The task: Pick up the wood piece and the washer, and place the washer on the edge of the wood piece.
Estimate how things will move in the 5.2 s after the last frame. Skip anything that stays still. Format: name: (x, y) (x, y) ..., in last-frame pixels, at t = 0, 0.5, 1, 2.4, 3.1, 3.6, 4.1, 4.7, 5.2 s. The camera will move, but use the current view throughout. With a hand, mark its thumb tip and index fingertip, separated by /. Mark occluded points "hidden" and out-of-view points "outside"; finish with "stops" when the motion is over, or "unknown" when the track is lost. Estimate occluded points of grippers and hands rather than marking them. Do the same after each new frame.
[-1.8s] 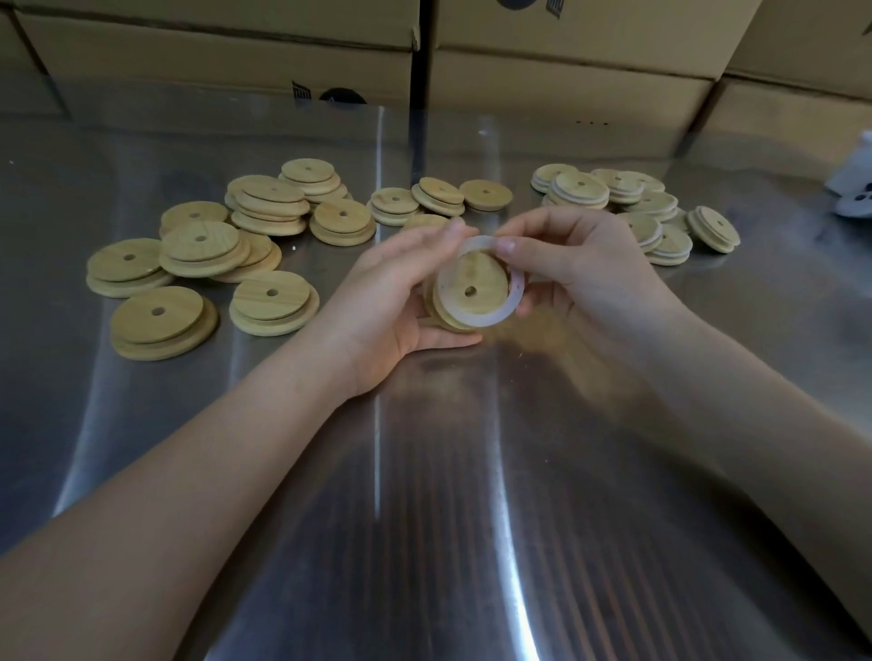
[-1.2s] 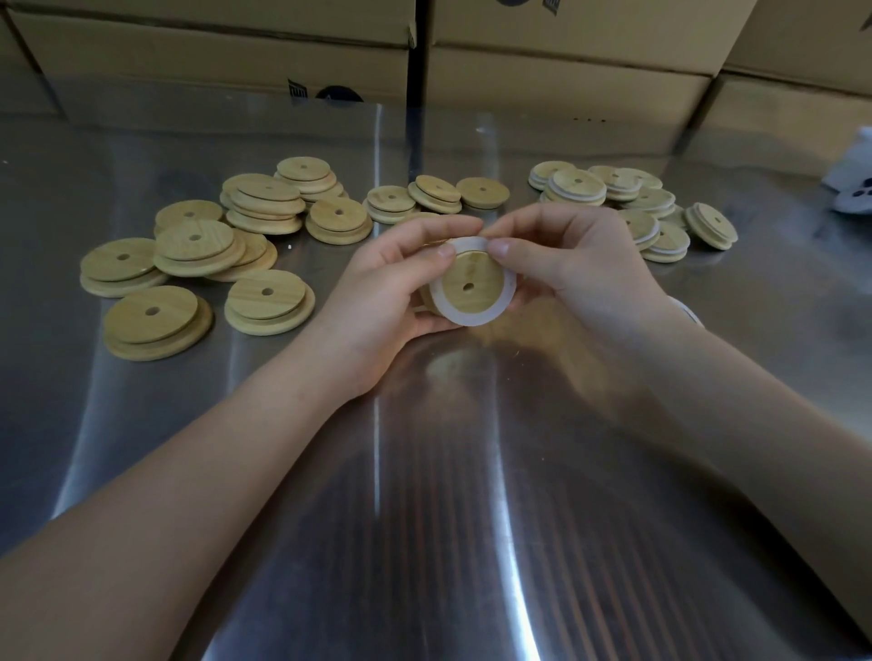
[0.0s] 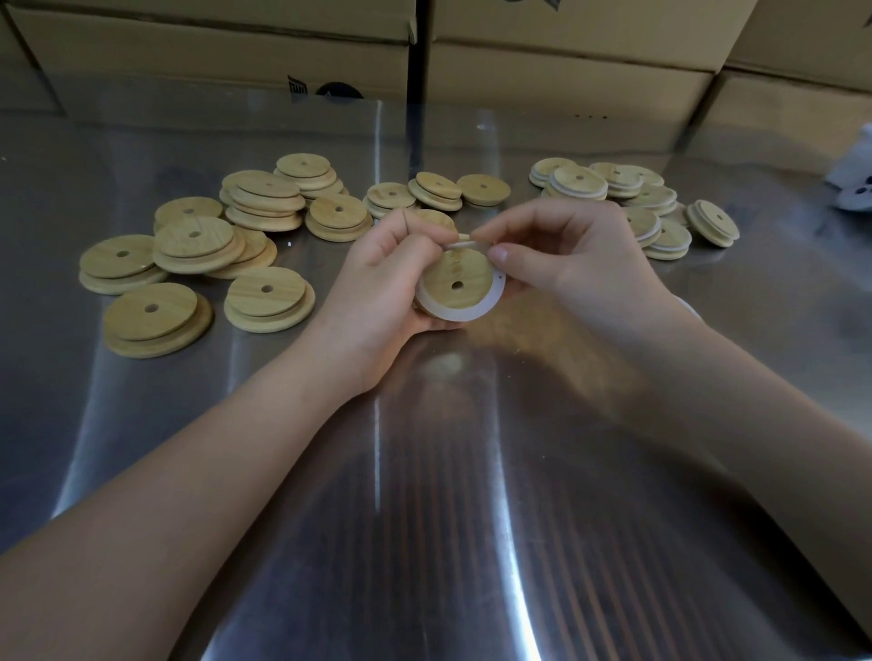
round wooden lid with hole: (458, 282) (455, 280) (440, 267) (443, 251) (441, 247) (438, 261) (445, 279) (446, 294) (446, 295)
translucent white ring washer: (461, 281) (456, 277) (441, 259) (447, 261) (449, 259) (446, 268) (448, 279) (453, 296) (450, 296)
left hand: (438, 254)/(454, 249) (457, 261)/(470, 234) (438, 245)/(450, 220) (456, 274)/(445, 238) (461, 270)/(460, 233) (456, 255)/(452, 210) (446, 258)/(467, 227) (466, 283)/(474, 248) (461, 278)/(471, 247)
right hand: (490, 253)/(477, 242) (489, 249)/(484, 239) (484, 257)/(472, 233) (489, 252)/(508, 217) (497, 251)/(495, 220) (482, 258)/(505, 214) (484, 273)/(504, 223) (483, 265)/(499, 225) (483, 272)/(501, 220)

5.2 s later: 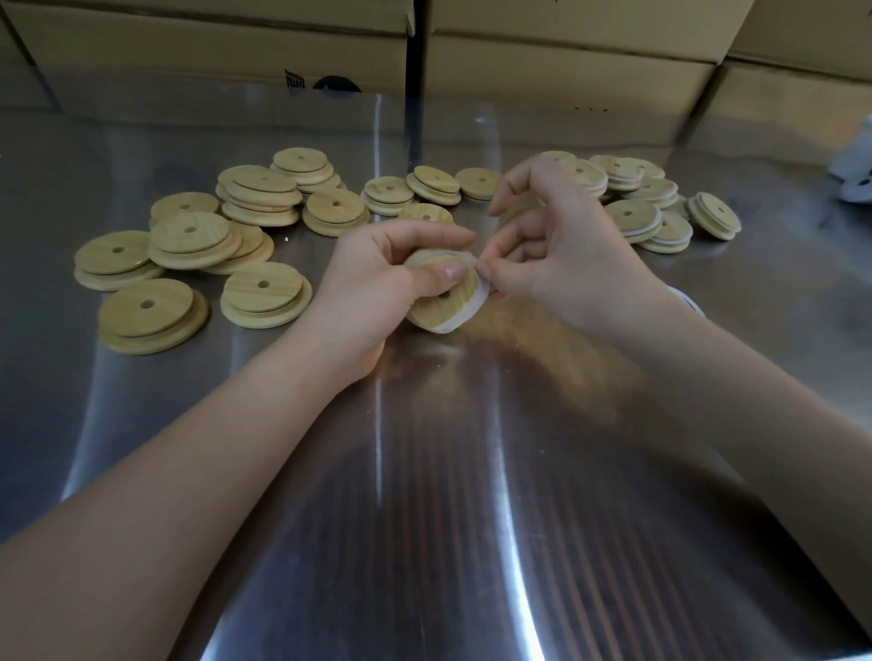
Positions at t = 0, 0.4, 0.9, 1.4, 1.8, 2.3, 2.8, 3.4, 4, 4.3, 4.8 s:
round wooden lid with hole: (444, 289) (437, 286) (439, 278) (443, 287) (437, 279) (449, 283) (447, 288) (451, 285) (443, 259) (444, 241) (453, 257)
translucent white ring washer: (448, 290) (440, 286) (443, 278) (446, 286) (438, 279) (452, 283) (451, 287) (455, 284) (446, 264) (446, 246) (456, 261)
left hand: (459, 272)/(469, 240) (453, 267)/(465, 240) (456, 264)/(473, 232) (454, 271)/(472, 241) (455, 266)/(464, 235) (460, 267)/(463, 237) (453, 272)/(469, 240) (455, 268)/(474, 242) (454, 268)/(449, 233) (452, 258)/(438, 218) (460, 261)/(450, 223)
right hand: (481, 265)/(499, 213) (466, 266)/(488, 221) (483, 259)/(507, 208) (480, 267)/(502, 219) (466, 266)/(487, 223) (480, 253)/(506, 203) (482, 261)/(509, 208) (485, 252)/(514, 203) (490, 249)/(503, 216) (503, 234)/(506, 223) (497, 239)/(499, 211)

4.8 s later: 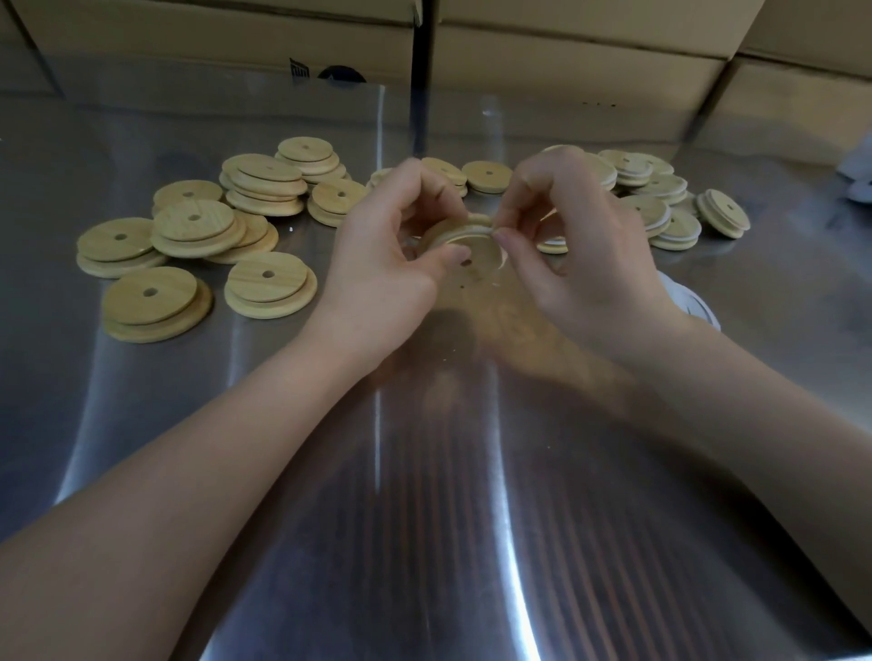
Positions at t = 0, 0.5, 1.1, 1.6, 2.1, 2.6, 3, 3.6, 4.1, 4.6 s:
round wooden lid with hole: (462, 249) (450, 253) (452, 234) (454, 250) (458, 267) (457, 273) (458, 269) (438, 259) (448, 277) (501, 237)
translucent white ring washer: (465, 253) (453, 257) (453, 241) (458, 254) (461, 267) (458, 271) (458, 269) (438, 261) (448, 279) (501, 238)
left hand: (469, 253)/(460, 215) (456, 260)/(470, 243) (455, 252)/(443, 211) (468, 255)/(478, 205) (471, 262)/(480, 213) (469, 265)/(477, 227) (463, 255)/(474, 224) (442, 243)/(437, 222) (457, 261)/(451, 224) (432, 238)/(450, 230)
right hand: (507, 231)/(510, 203) (496, 251)/(505, 211) (499, 238)/(513, 219) (500, 243)/(526, 187) (495, 250)/(530, 187) (492, 248)/(525, 190) (510, 225)/(515, 203) (463, 277)/(465, 228) (442, 317)/(436, 226) (484, 266)/(496, 192)

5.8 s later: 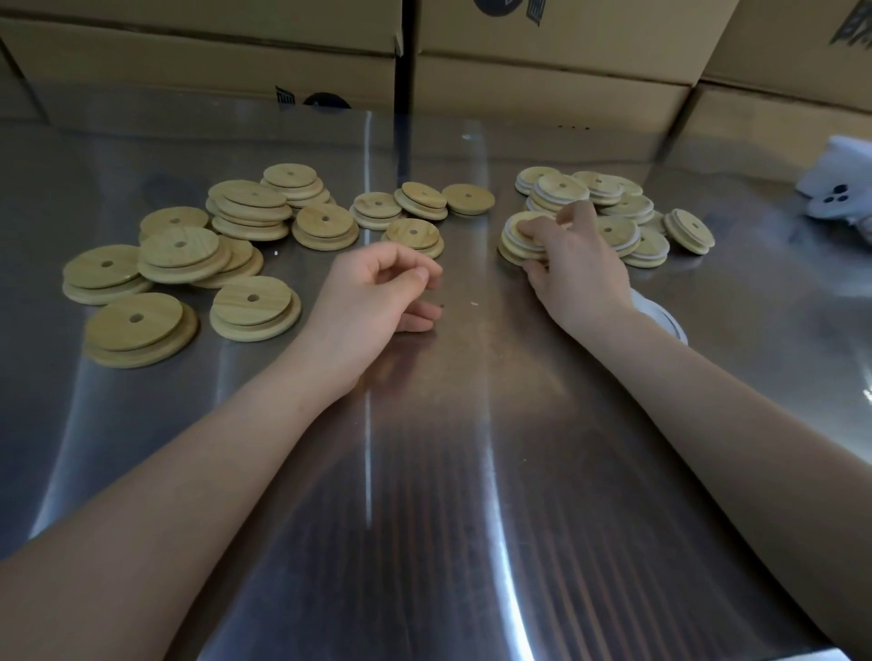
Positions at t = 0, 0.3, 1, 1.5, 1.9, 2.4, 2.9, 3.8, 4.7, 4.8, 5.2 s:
round wooden lid with hole: (531, 232) (549, 229) (557, 223) stops
translucent white ring washer: (531, 233) (549, 231) (557, 225) (558, 227) (558, 227) (558, 227) (558, 227) hidden hidden hidden hidden
round wooden lid with hole: (255, 307) (255, 307) (255, 307) (255, 306) (360, 299) (409, 309) (416, 275) (451, 289) (454, 287) (452, 286) (445, 290)
translucent white ring washer: hidden hidden hidden hidden (598, 298) (595, 287) (553, 241) (460, 289) stops
left hand: (419, 275)/(441, 273) (418, 274)/(441, 275) (394, 262)/(407, 255) (311, 300)/(305, 263) (387, 308)/(388, 259) (441, 322)/(394, 280) (450, 312)/(422, 239) (469, 307)/(467, 241) (443, 271)/(459, 248) stops
right hand: (539, 255)/(535, 229) (571, 251)/(559, 229) (556, 247)/(562, 211) (610, 252)/(576, 258) (590, 282)/(577, 285) (578, 261)/(578, 263) (571, 217)/(575, 212) (467, 256)/(469, 253) (479, 249)/(477, 243) (480, 248)/(477, 243) (477, 255)/(474, 250)

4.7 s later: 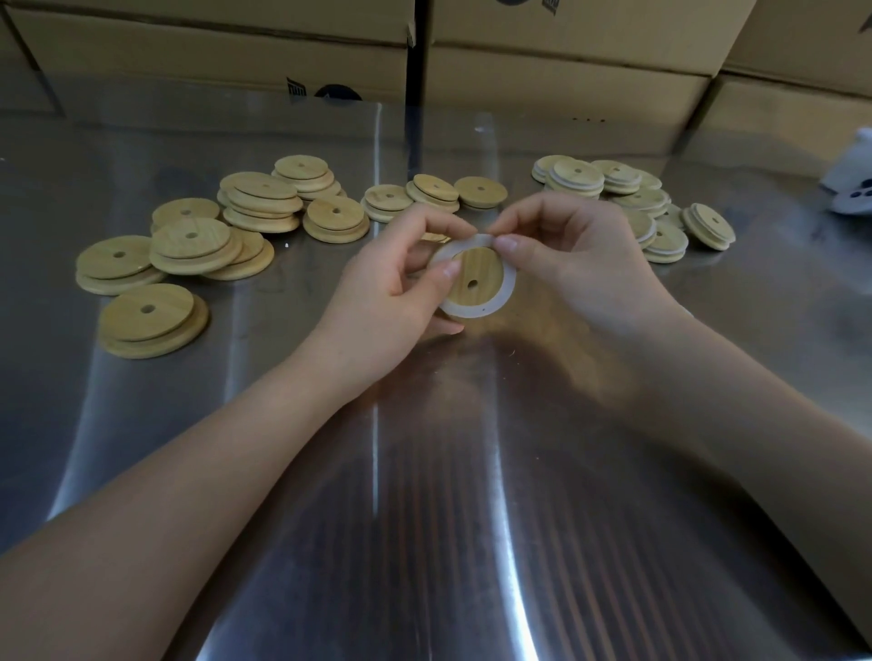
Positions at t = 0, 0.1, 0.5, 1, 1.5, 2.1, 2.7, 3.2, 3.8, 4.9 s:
round wooden lid with hole: (469, 279) (467, 278) (460, 282) (457, 275) (444, 262) (436, 268) (434, 290) (439, 288) (437, 294) (444, 290)
translucent white ring washer: (471, 275) (471, 274) (467, 279) (464, 272) (452, 253) (441, 269) (438, 291) (443, 287) stops
left hand: (457, 263)/(473, 240) (457, 262)/(470, 239) (455, 257)/(477, 236) (459, 256)/(471, 220) (436, 240)/(449, 204) (457, 261)/(466, 224) (459, 283)/(475, 251) (445, 267)/(463, 235) (464, 274)/(471, 240) (462, 273)/(463, 244)
right hand: (493, 241)/(492, 235) (494, 241)/(491, 235) (491, 248)/(488, 242) (494, 249)/(487, 234) (486, 248)/(485, 235) (476, 261)/(461, 239) (472, 276)/(492, 243) (483, 264)/(504, 229) (474, 267)/(504, 226) (481, 264)/(502, 225)

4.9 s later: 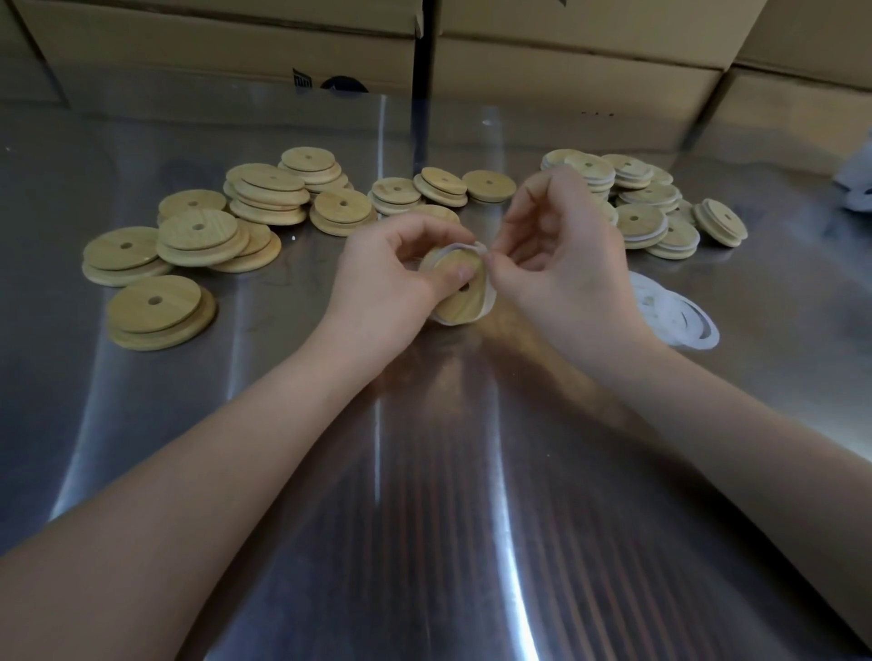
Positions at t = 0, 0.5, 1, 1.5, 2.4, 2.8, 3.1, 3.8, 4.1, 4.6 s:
round wooden lid with hole: (455, 285) (451, 281) (452, 292) (454, 283) (450, 283) (450, 282) (450, 282) (456, 281) (453, 280) (471, 242)
translucent white ring washer: (458, 284) (456, 280) (455, 292) (457, 282) (452, 281) (453, 281) (452, 282) (456, 281) (453, 280) (471, 242)
left hand: (472, 268)/(474, 238) (456, 269)/(472, 228) (468, 281)/(478, 245) (462, 272)/(473, 238) (461, 272)/(473, 237) (458, 271)/(469, 237) (461, 273)/(466, 239) (465, 268)/(466, 234) (462, 265)/(454, 220) (459, 257)/(454, 247)
right hand: (491, 259)/(514, 219) (497, 261)/(531, 214) (482, 263)/(514, 222) (500, 265)/(529, 215) (490, 269)/(517, 220) (493, 267)/(521, 215) (488, 261)/(520, 218) (488, 252)/(476, 255) (469, 265)/(471, 258) (491, 236)/(485, 236)

